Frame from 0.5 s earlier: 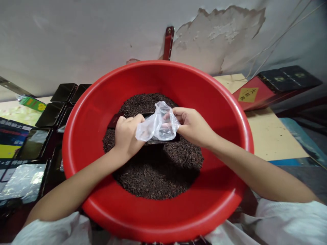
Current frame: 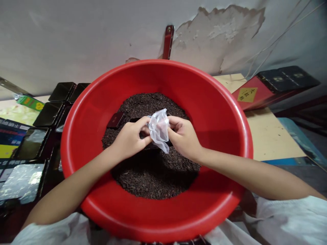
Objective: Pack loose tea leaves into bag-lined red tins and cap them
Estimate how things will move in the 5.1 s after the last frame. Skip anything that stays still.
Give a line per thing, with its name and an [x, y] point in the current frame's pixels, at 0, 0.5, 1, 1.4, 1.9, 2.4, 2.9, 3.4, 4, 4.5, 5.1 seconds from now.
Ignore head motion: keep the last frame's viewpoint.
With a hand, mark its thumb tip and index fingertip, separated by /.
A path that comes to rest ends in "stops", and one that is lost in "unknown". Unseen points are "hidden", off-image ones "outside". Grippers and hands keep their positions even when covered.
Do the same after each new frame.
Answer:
red tea tin: [152, 140] [152, 140] [152, 140] [153, 126] [152, 127] [152, 128] [150, 131] [156, 136] [157, 131] [159, 128] [156, 127]
clear plastic liner bag: [159, 129] [151, 124] [154, 132] [151, 125] [145, 128] [145, 127] [148, 126] hidden hidden hidden hidden
black tin lid with gold emblem: [116, 120] [116, 120] [116, 120] [116, 120] [116, 120] [119, 118] [129, 104] [158, 132] [155, 119] [160, 121] [155, 121]
left hand: [153, 134]/[155, 129] [154, 128]/[144, 125] [166, 150]/[157, 129] [154, 139]/[155, 125] [120, 113]/[120, 115] [120, 123]/[111, 122] [124, 117]/[129, 97] [148, 138]/[153, 121] [160, 152]/[130, 104] [158, 146]/[137, 106] [139, 109]/[141, 109]
right hand: [158, 125]/[157, 130] [154, 128]/[157, 128] [155, 117]/[158, 122] [151, 145]/[148, 121] [152, 145]/[145, 121] [153, 145]/[144, 120] [161, 127]/[155, 100] [167, 105]/[162, 97] [173, 107]/[169, 97] [171, 109]/[169, 106] [163, 106]/[162, 108]

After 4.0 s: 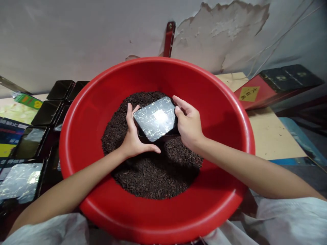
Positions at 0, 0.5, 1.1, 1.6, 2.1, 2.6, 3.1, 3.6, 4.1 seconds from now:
red tea tin: [157, 131] [160, 127] [156, 127] [156, 134] [157, 140] [156, 133] [156, 128] [151, 126] hidden
black tin lid with gold emblem: [155, 118] [160, 122] [156, 122] [156, 131] [157, 137] [155, 128] [155, 123] [151, 125] hidden
left hand: [161, 153]/[130, 103] [158, 146]/[137, 105] [139, 108]/[141, 108] [140, 113]/[144, 117] [138, 122]/[145, 123] [149, 121]/[149, 108] [148, 141]/[155, 110] [146, 139]/[149, 110] unknown
right hand: [174, 106]/[169, 96] [171, 109]/[169, 105] [163, 105]/[163, 107] [162, 106]/[158, 114] [161, 115]/[159, 119] [156, 111]/[154, 106] [158, 109]/[157, 112] [154, 144]/[156, 104] unknown

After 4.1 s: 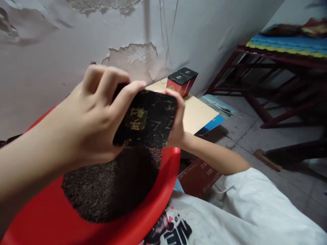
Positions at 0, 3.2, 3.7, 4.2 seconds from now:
red tea tin: [146, 120] [167, 93] [167, 93] [169, 89]
black tin lid with gold emblem: [145, 119] [170, 83] [169, 83] [170, 80]
left hand: [131, 133]/[143, 83] [176, 90]/[177, 84] [177, 93]/[176, 86] [178, 90]/[179, 87]

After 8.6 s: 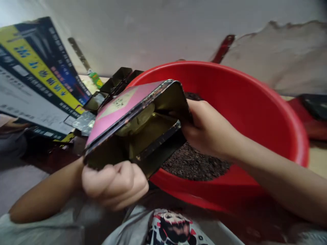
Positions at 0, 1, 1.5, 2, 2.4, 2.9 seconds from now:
red tea tin: [134, 127] [202, 95] [194, 101] [194, 100] [193, 101] [203, 113]
black tin lid with gold emblem: [156, 146] [211, 101] [182, 66] [171, 74] [165, 95] hidden
left hand: [133, 174]/[141, 180] [199, 102]/[199, 102] [176, 67]/[178, 64] [168, 71]/[166, 69] [163, 96]/[160, 97] [193, 70]/[201, 69]
right hand: [176, 120]/[158, 118] [208, 111]/[205, 100] [204, 115]/[208, 98] [204, 116]/[204, 100] [208, 111]/[205, 95] [219, 103]/[214, 102]

